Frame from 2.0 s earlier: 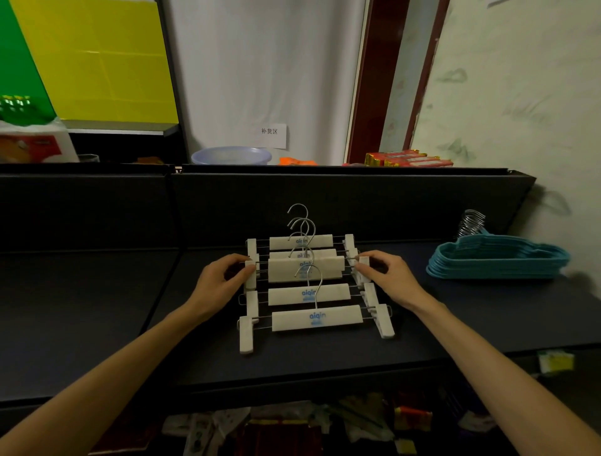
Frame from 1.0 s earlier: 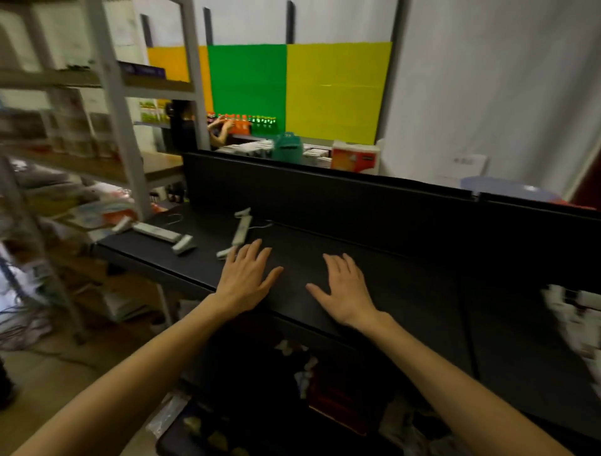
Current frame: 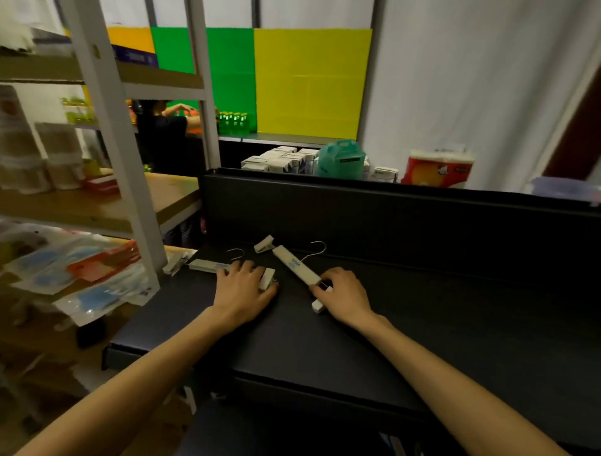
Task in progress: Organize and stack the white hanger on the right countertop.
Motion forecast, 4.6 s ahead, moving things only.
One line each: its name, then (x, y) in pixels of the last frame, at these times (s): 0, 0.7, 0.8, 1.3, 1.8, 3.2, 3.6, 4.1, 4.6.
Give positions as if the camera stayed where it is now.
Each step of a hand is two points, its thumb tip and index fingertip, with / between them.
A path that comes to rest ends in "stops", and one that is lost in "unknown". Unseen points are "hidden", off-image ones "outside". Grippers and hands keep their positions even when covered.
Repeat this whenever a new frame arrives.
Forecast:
white clip hanger: (297, 265) (301, 280) (322, 284) outside outside outside outside outside outside
white clip hanger: (215, 268) (248, 256) (267, 255) (510, 322) outside outside stops
left hand: (278, 281)/(264, 268) (287, 300)/(287, 282) (313, 307)/(314, 285) outside/(580, 368) outside outside outside outside outside
right hand: (309, 287)/(318, 282) (325, 291)/(325, 289) (357, 295)/(354, 294) outside outside outside outside outside outside

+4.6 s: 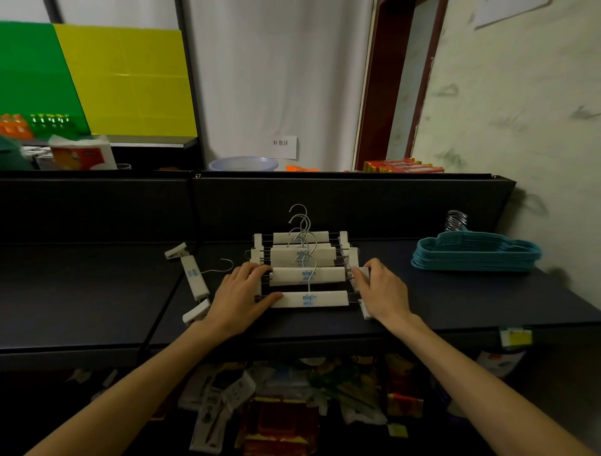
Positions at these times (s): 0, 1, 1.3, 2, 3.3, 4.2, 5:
white clip hanger: (194, 276) (192, 277) (186, 272) (191, 248) (302, 219) (303, 234) (302, 242)
left hand: (279, 291)/(269, 262) (196, 276)/(199, 267) (187, 280)/(189, 263) (179, 251)/(162, 227) (255, 217)/(254, 207) (254, 236)/(256, 227) (256, 240)/(253, 229)
right hand: (355, 267)/(365, 270) (186, 318)/(216, 303) (198, 304)/(217, 294) (227, 249)/(229, 245) (345, 224)/(342, 217) (349, 238)/(345, 231) (351, 236)/(348, 229)

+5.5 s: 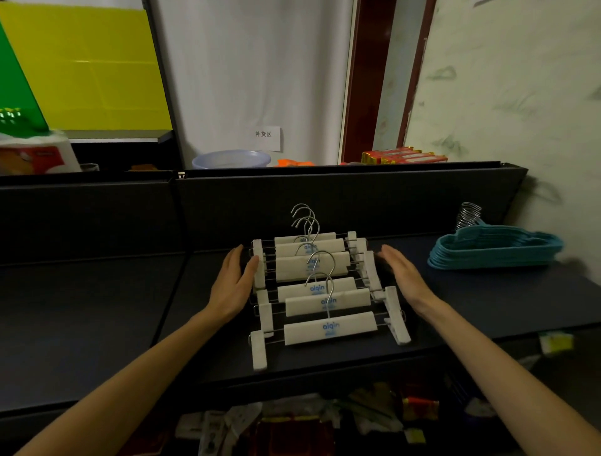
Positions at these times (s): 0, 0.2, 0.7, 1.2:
left hand: (257, 257)/(240, 244) (259, 261)/(239, 245) (280, 310)/(246, 275) (275, 300)/(239, 277)
right hand: (383, 249)/(381, 244) (392, 260)/(390, 252) (371, 300)/(396, 269) (383, 290)/(398, 269)

